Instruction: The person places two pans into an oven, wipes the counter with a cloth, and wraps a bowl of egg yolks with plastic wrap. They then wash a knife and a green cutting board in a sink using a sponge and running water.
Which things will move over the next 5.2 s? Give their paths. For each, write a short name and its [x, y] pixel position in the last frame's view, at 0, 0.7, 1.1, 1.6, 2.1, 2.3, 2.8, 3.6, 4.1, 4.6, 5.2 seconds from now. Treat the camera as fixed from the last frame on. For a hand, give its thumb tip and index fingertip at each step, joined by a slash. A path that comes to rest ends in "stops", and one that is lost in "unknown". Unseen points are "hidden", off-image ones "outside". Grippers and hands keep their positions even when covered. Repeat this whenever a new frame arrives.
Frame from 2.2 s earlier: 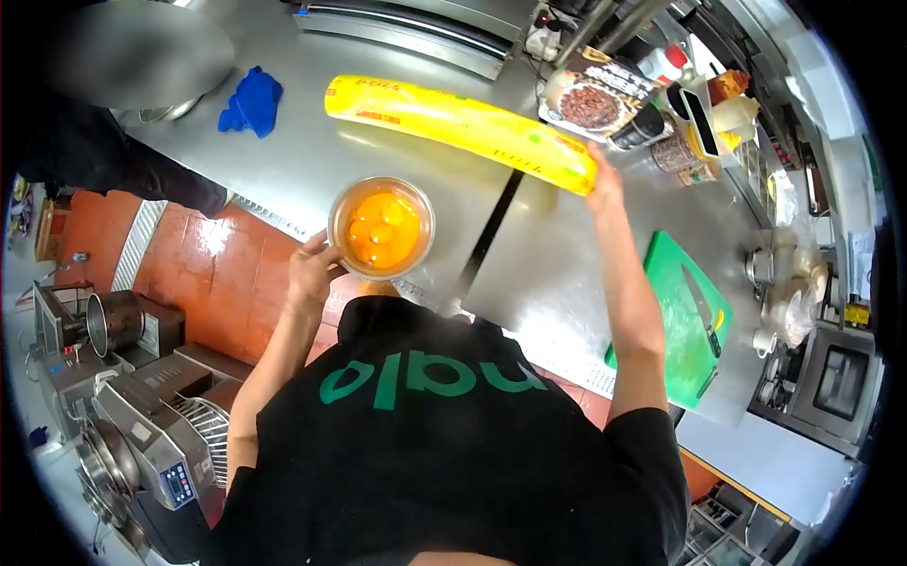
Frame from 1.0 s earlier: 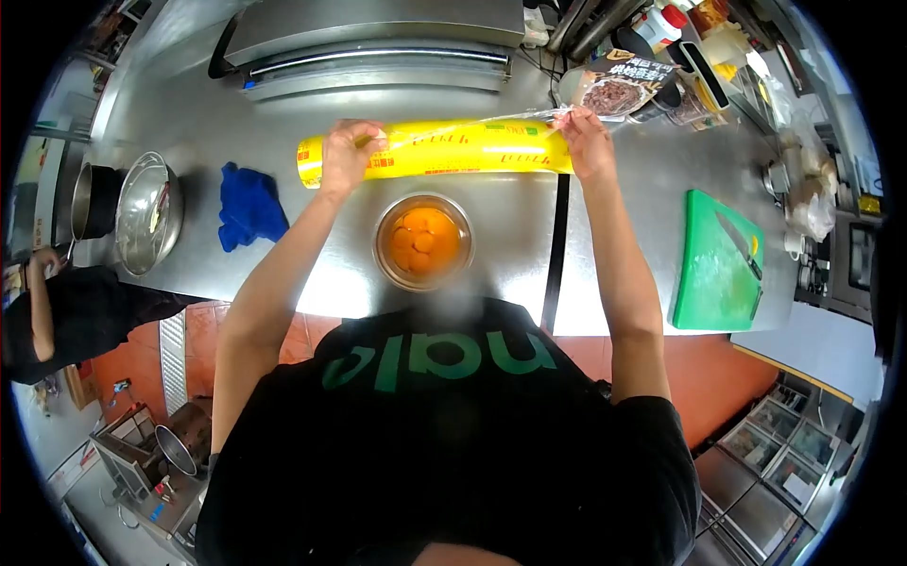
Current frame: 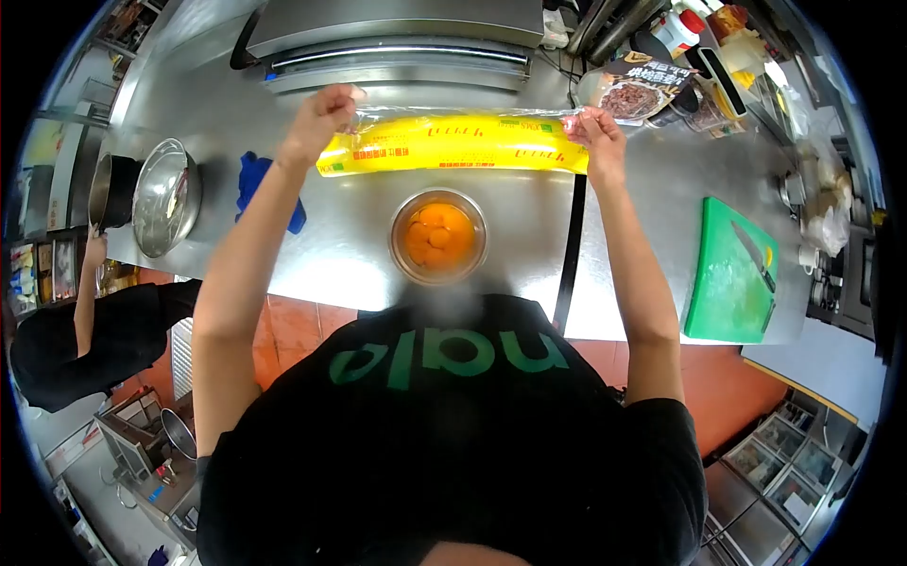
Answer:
small steel bowl of egg yolks: [438, 236] [438, 236] [438, 236] [438, 236] [438, 236] [438, 236] [438, 236] [438, 236] [440, 241] [422, 238] [415, 281]
yellow roll of plastic wrap: [453, 143] [476, 111] [475, 90] [457, 69] [451, 89] [445, 110] [440, 122] [431, 187] [431, 187] [431, 187] [425, 231]
left hand: [359, 109]/[363, 94] [346, 62]/[345, 67] outside unknown
right hand: [584, 113]/[579, 112] [627, 84]/[619, 83] [738, 52]/[721, 51] unknown

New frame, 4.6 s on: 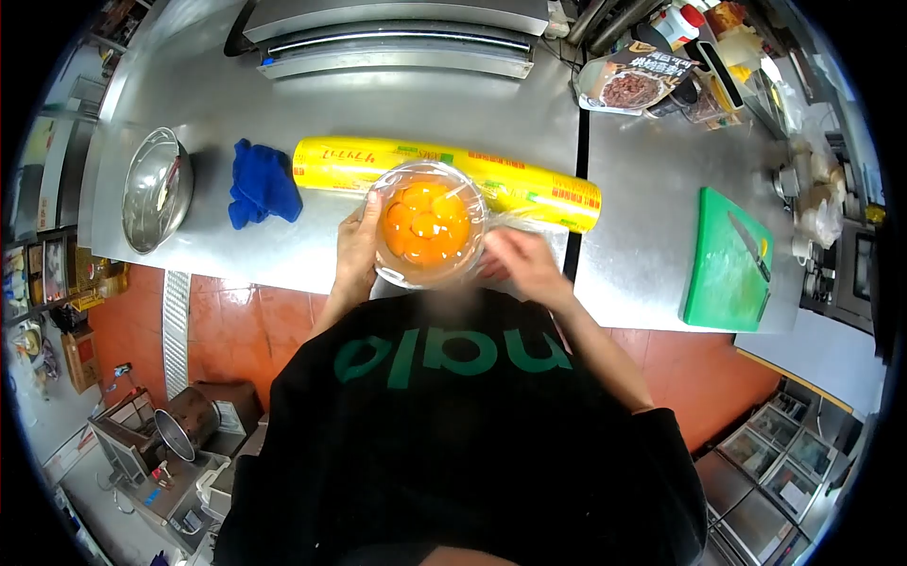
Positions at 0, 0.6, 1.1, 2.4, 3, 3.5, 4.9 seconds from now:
small steel bowl of egg yolks: [427, 224] [421, 268] [425, 274] [413, 282] [398, 297] [398, 311] [352, 358]
yellow roll of plastic wrap: [453, 173] [434, 214] [430, 217] [412, 197] [426, 202] [442, 199] [427, 178]
left hand: [374, 191]/[391, 197] [380, 222]/[396, 232] [386, 229]/[403, 238] [369, 244]/[388, 255] [342, 270]/[363, 270] [339, 289]/[360, 313] [308, 333]/[327, 342]
right hand: [501, 228]/[491, 229] [450, 225]/[428, 183] [471, 275]/[451, 212] [424, 239]/[404, 199] [449, 238]/[426, 192] [448, 247]/[444, 172] [468, 210]/[445, 153]

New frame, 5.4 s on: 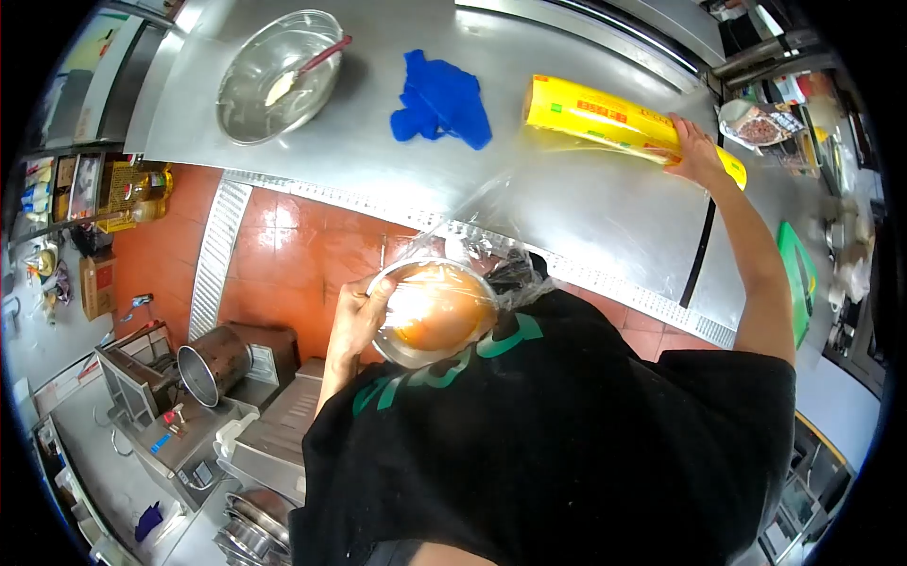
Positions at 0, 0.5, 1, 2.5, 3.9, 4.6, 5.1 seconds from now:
small steel bowl of egg yolks: [434, 311] [410, 270] [485, 215] [586, 166] [575, 192] stops
yellow roll of plastic wrap: [641, 129] [649, 128] [649, 128] [649, 128] [630, 33] outside outside
steel plastic wrap dispenser with hinged lid: [624, 31] [624, 31] [624, 31] [624, 31] [624, 31] outside outside
left hand: [394, 279]/[403, 278] [356, 238]/[363, 229] [431, 187]/[450, 216] [523, 159]/[560, 146] outside outside outside
right hand: [671, 167]/[671, 112] [446, 181]/[413, 150] [603, 145]/[557, 137] [632, 183]/[608, 177] [751, 155]/[728, 141] [754, 96]/[734, 90] [697, 30]/[703, 39]

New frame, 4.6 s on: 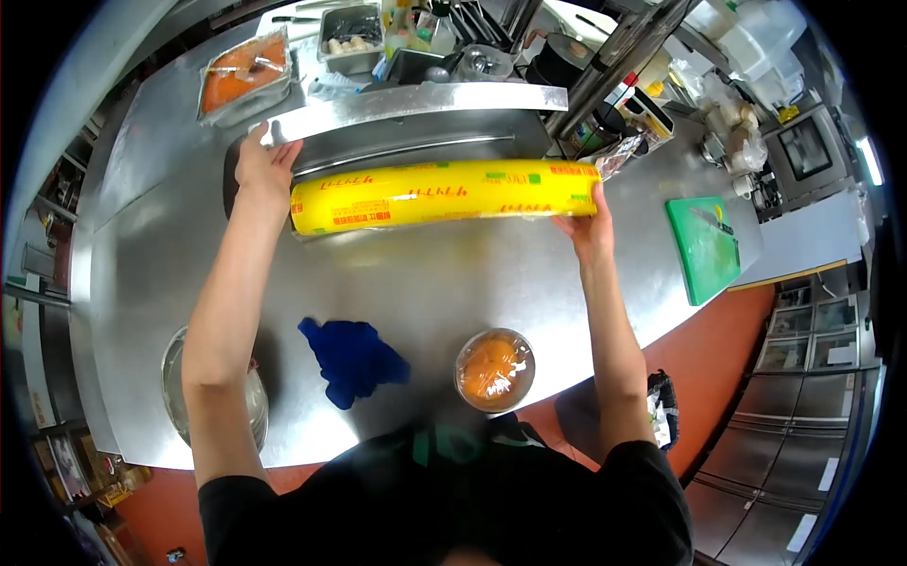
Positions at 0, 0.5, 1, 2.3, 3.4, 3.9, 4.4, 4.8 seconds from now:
small steel bowl of egg yolks: [495, 369] [495, 369] [495, 369] [495, 369] [495, 369] [495, 369] [536, 353] [584, 349]
yellow roll of plastic wrap: [448, 192] [408, 152] [413, 168] stops
steel plastic wrap dispenser with hinged lid: [414, 130] [411, 133] [407, 153] [402, 172] [400, 163] [404, 189] stops
blue cloth: [353, 359] [353, 359] [353, 359] [353, 359] [353, 359] [353, 359] [382, 347] [452, 373]
left hand: [269, 122]/[274, 127] [263, 114]/[269, 120] [280, 166]/[290, 180] [302, 217]/[324, 230] [294, 188]/[300, 194] [257, 241]/[264, 250] [413, 342]/[364, 325] [462, 384]/[456, 351]
right hand: [600, 187]/[578, 182] [519, 137]/[527, 135] [498, 235]/[497, 229] [471, 180]/[481, 161] [506, 186]/[500, 181] [546, 377]/[531, 359] [559, 379]/[551, 371] [606, 371]/[598, 362]

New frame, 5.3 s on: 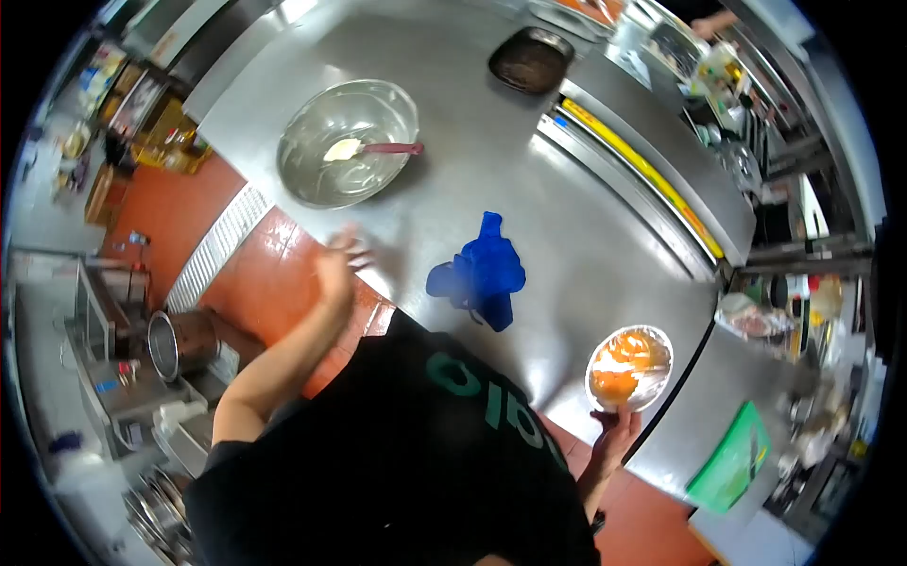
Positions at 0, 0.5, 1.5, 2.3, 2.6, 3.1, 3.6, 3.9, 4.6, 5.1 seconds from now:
small steel bowl of egg yolks: [629, 368] [637, 405] [311, 274] [152, 241] [152, 180] [158, 153] [136, 156] [140, 140] [204, 93] [220, 91]
blue cloth: [482, 275] [482, 275] [482, 275] [339, 75] [228, 131] [454, 104] [270, 33] [193, 106] [338, 106] [476, 55]
large steel mixing bowl with red spatula: [347, 144] [475, 178] [634, 283] stops
left hand: [369, 236]/[366, 238] [402, 202]/[390, 176] [278, 282]/[296, 268] [140, 253]/[151, 256] [138, 191]/[149, 192] [143, 157]/[155, 163] [126, 163]/[135, 168] [130, 146]/[140, 151] [185, 88]/[201, 97] [204, 86]/[218, 92]
right hand: [625, 402]/[626, 389] [614, 443]/[624, 436] [453, 288]/[481, 256] [308, 77]/[329, 58] [215, 139]/[212, 120] [420, 77]/[449, 89] [257, 37]/[259, 25] [186, 112]/[179, 111] [311, 111]/[324, 92] [451, 37]/[484, 41]

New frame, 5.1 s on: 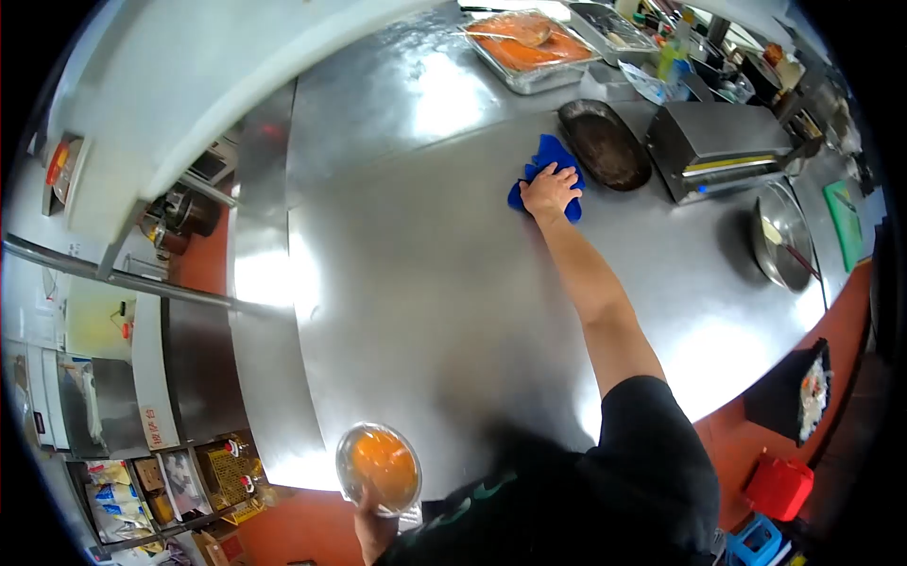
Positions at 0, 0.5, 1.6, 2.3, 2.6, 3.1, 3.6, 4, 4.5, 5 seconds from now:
small steel bowl of egg yolks: [378, 468] [395, 447] [410, 441] [417, 436] [422, 435] [467, 441] [505, 443] [423, 496] [326, 544] [257, 532]
blue cloth: [547, 181] [468, 181] [642, 198] [668, 204] [608, 150] [623, 383] [856, 335] [788, 465] hidden hidden
dark oval pan: [605, 144] [605, 144] [594, 139] [526, 228] [526, 228] [526, 228] [526, 228] [527, 223] [407, 298] [281, 458]
left hand: [362, 487]/[373, 470] [385, 471]/[392, 454] [404, 460]/[409, 460] [408, 454]/[410, 451] [411, 454]/[414, 451] [453, 452]/[457, 443] [479, 460]/[482, 441] [401, 517]/[409, 492] [325, 563]/[326, 544] [256, 546]/[261, 532]
right hand: [525, 185]/[558, 164] [466, 202]/[451, 185] [625, 174]/[634, 181] [639, 204]/[660, 198] [577, 163]/[576, 140] [614, 404]/[601, 381] [840, 291]/[851, 285] [588, 236]/[590, 248] [463, 307]/[462, 313] [291, 480]/[298, 475]

